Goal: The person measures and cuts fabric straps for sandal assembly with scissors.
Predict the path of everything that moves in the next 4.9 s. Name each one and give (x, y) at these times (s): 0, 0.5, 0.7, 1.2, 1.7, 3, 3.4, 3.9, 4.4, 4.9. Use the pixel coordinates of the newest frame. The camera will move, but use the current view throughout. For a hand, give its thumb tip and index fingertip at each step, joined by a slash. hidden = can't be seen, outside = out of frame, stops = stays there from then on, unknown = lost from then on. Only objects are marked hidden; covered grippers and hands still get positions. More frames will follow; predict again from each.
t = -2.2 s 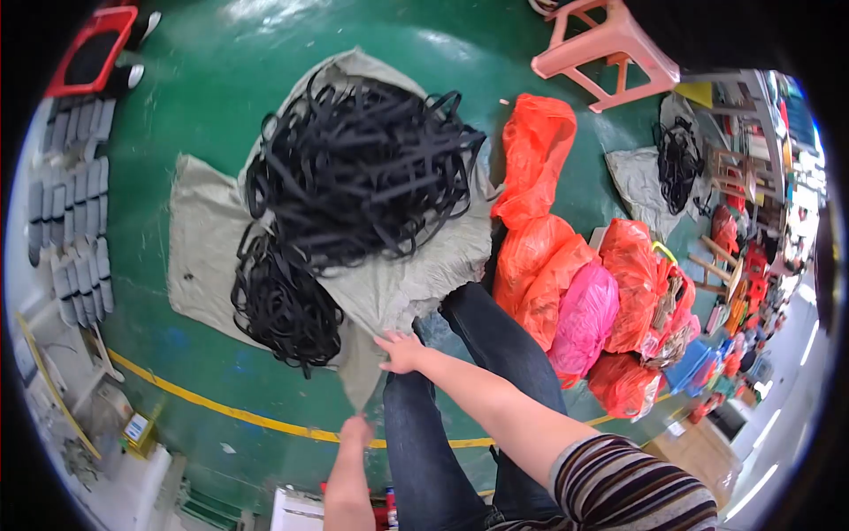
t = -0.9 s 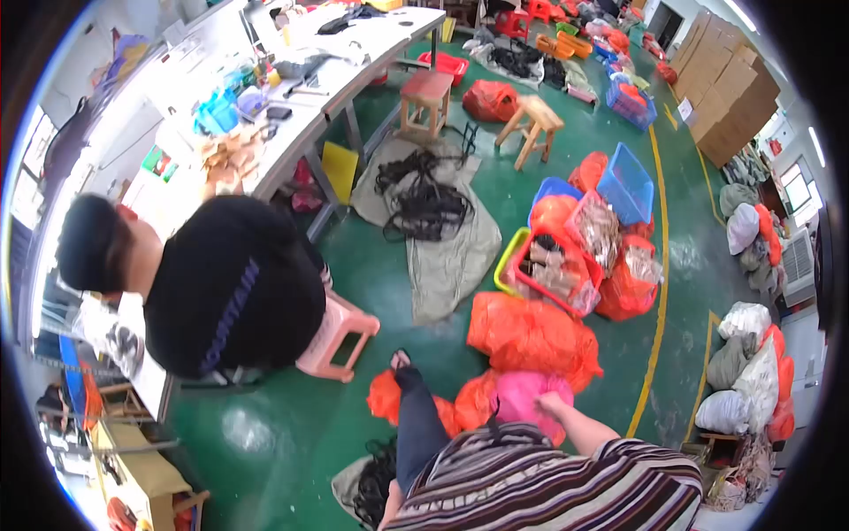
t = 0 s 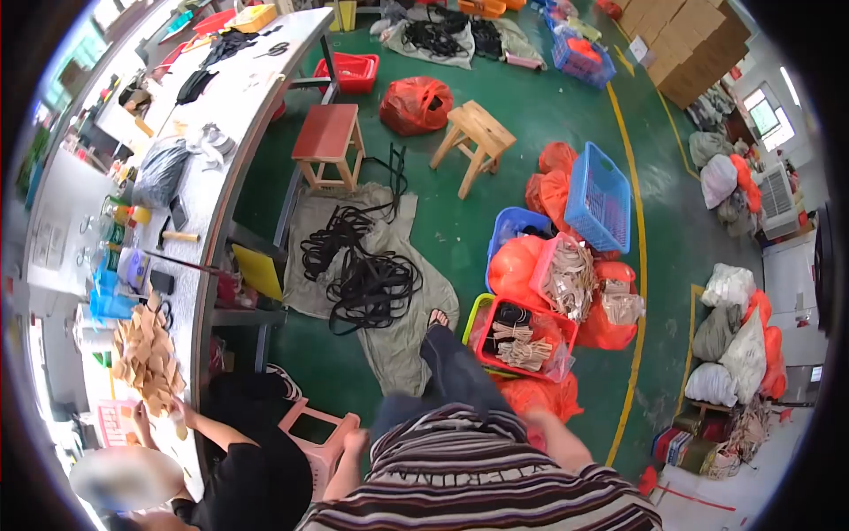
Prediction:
left hand: (364, 427)/(367, 430) (378, 303)/(375, 308) (379, 258)/(375, 265) (304, 37)/(305, 43) outside outside outside outside stops
right hand: (515, 404)/(517, 414) (511, 74)/(507, 64) outside outside outside outside outside outside stops

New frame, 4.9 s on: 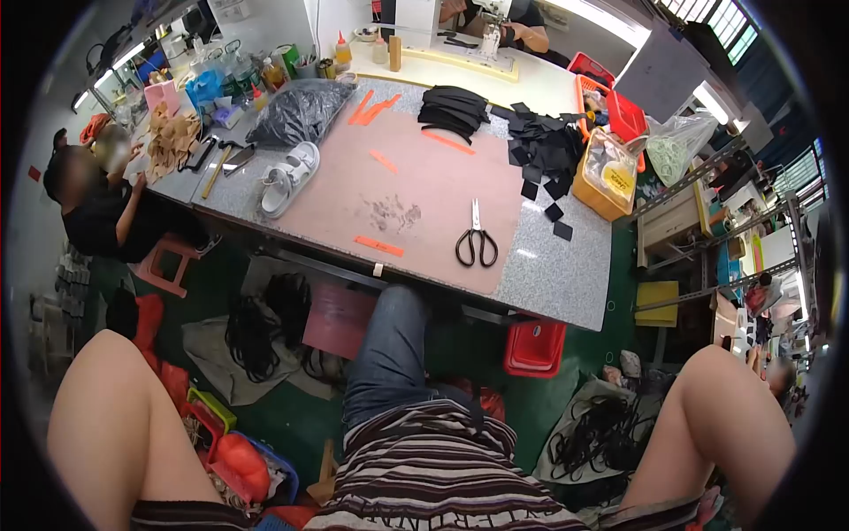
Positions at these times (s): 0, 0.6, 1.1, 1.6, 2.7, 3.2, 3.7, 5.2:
short orange template strip: (383, 161) (383, 161) (383, 161) (383, 161) (383, 161) (383, 161) (383, 161) (348, 223)

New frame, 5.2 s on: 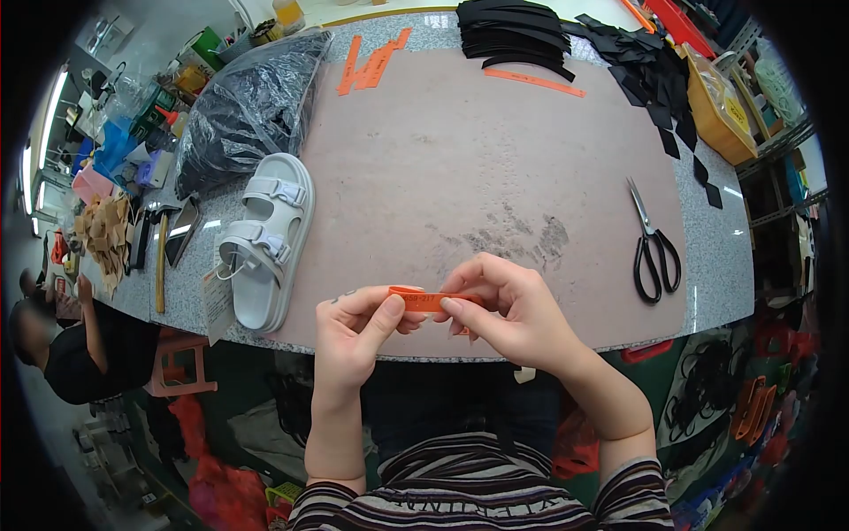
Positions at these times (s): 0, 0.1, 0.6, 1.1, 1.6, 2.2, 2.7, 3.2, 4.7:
white buckled sandal: (269, 240) (269, 240) (269, 240) (269, 240) (269, 240) (269, 240) (269, 240) (291, 249) (308, 247)
short orange template strip: (432, 301) (431, 301) (430, 302) (427, 306) (432, 315) (416, 311) (427, 301) (423, 301) (432, 289)
left hand: (398, 296)/(413, 293) (396, 296)/(411, 294) (406, 303)/(405, 281) (399, 303)/(404, 293) (398, 310)/(411, 303) (385, 307)/(377, 274) (287, 297)/(259, 278) (278, 315)/(257, 292) (290, 318)/(273, 295)
right hand: (451, 304)/(450, 296) (450, 304)/(449, 296) (450, 302)/(447, 294) (447, 309)/(444, 302) (443, 318)/(441, 309) (432, 333)/(433, 327) (443, 321)/(445, 317) (434, 323)/(436, 319) (476, 263)/(441, 281)

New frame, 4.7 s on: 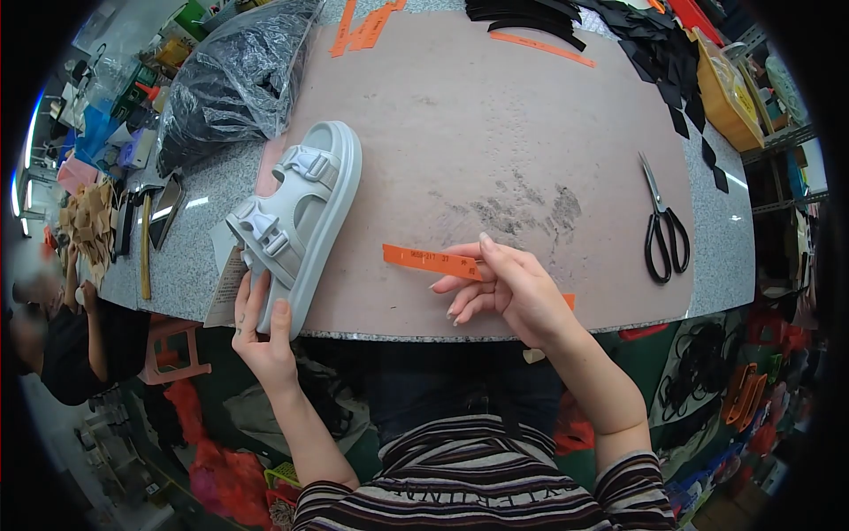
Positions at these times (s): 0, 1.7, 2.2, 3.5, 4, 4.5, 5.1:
white buckled sandal: (299, 219) (305, 220) (318, 227) (326, 224) (344, 223) (328, 221) (319, 225)
short orange template strip: (434, 262) hidden (412, 296) (411, 299) (423, 301) (423, 300) (423, 282)
left hand: (280, 299)/(261, 274) (296, 288)/(267, 265) (321, 303)/(287, 279) (335, 309)/(299, 288) (342, 314)/(318, 300) (335, 311)/(305, 288) (329, 309)/(300, 286)

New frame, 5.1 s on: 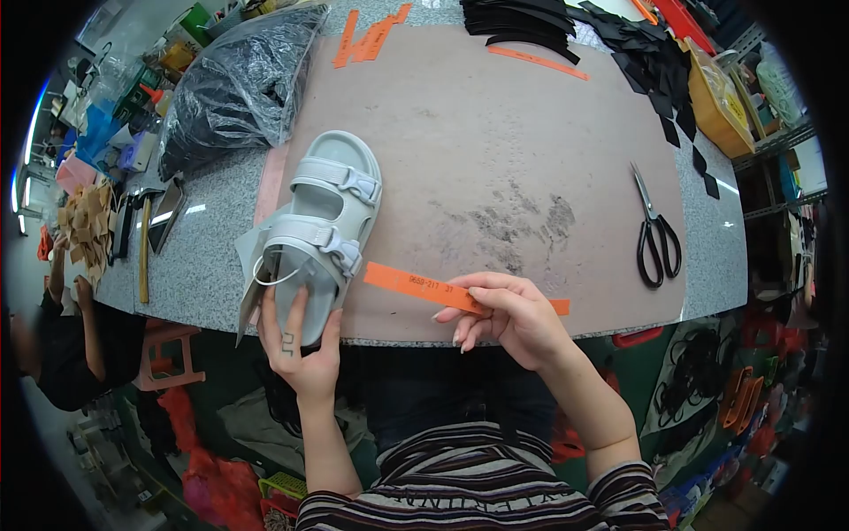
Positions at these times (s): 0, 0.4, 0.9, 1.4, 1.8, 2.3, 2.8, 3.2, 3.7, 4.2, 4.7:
white buckled sandal: (321, 232) (233, 253) (183, 247) stops
short orange template strip: (423, 288) (426, 272) (358, 49) stops
long orange template strip: (558, 307) (558, 307) (558, 307) (558, 307) (558, 307) (535, 307) (538, 314) (544, 291) (561, 309) (546, 329) (532, 333)
piece of beige masking tape: hidden (531, 357) (531, 357) (531, 357) (531, 357) (535, 370) (535, 380) (538, 358) (556, 329) (556, 329) (549, 322)
left hand: (331, 314)/(302, 291) (243, 328)/(218, 314) (200, 296)/(175, 284) (296, 292)/(288, 271) (364, 310)/(367, 291) (537, 376)/(552, 369) (533, 388)/(548, 381) (537, 381)/(554, 372) (543, 319)/(557, 308) (517, 353)/(551, 322) (537, 308)/(533, 301)
right hand: (479, 286)/(449, 284) (475, 281)/(449, 277) (397, 125)/(392, 109) (412, 142)/(402, 137) (586, 297)/(582, 284) (510, 310)/(512, 293) (493, 313)/(494, 305) (549, 283)/(553, 267) (546, 357)/(557, 311) (544, 376)/(554, 333) (539, 376)/(553, 333)

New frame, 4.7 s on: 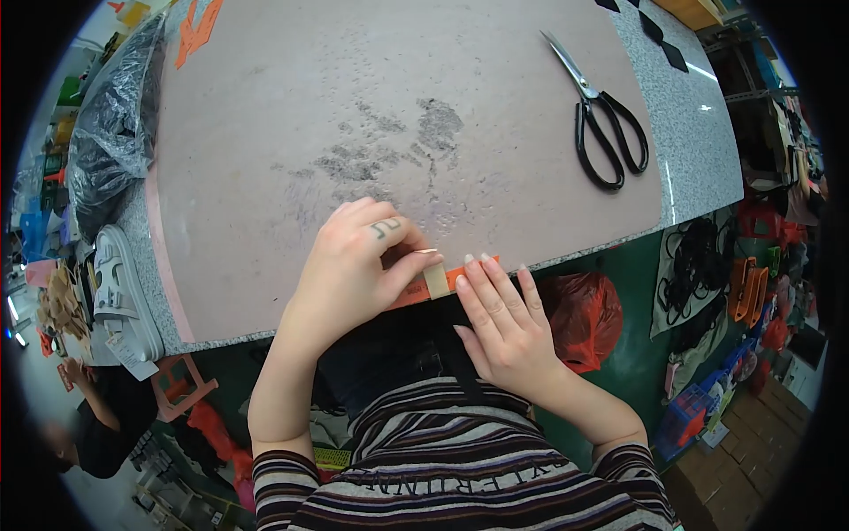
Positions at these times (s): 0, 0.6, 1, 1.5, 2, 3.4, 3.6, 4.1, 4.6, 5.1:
piece of beige masking tape: (435, 276) (426, 261) (435, 262) stops
bunch of long black fabric straps: hidden hidden hidden (320, 323) (320, 323) (333, 328) (332, 324) (310, 381) (276, 392) (449, 353)
left hand: (425, 257)/(413, 250) (374, 199)/(369, 177) (255, 327)/(253, 321) (311, 414)/(316, 411) (424, 385)/(429, 380) (421, 357)/(417, 355) (416, 356)/(413, 353) (354, 412)/(348, 399) (239, 479)/(227, 446) (336, 432)/(342, 396)
right hand: (465, 333)/(464, 280) (413, 326)/(423, 248) (419, 314)/(434, 242) (269, 362)/(246, 354) (246, 379)/(231, 377) (388, 244)/(357, 234) (390, 275)/(364, 243) (390, 293)/(378, 262) (279, 473)/(262, 448) (538, 409)/(562, 386)

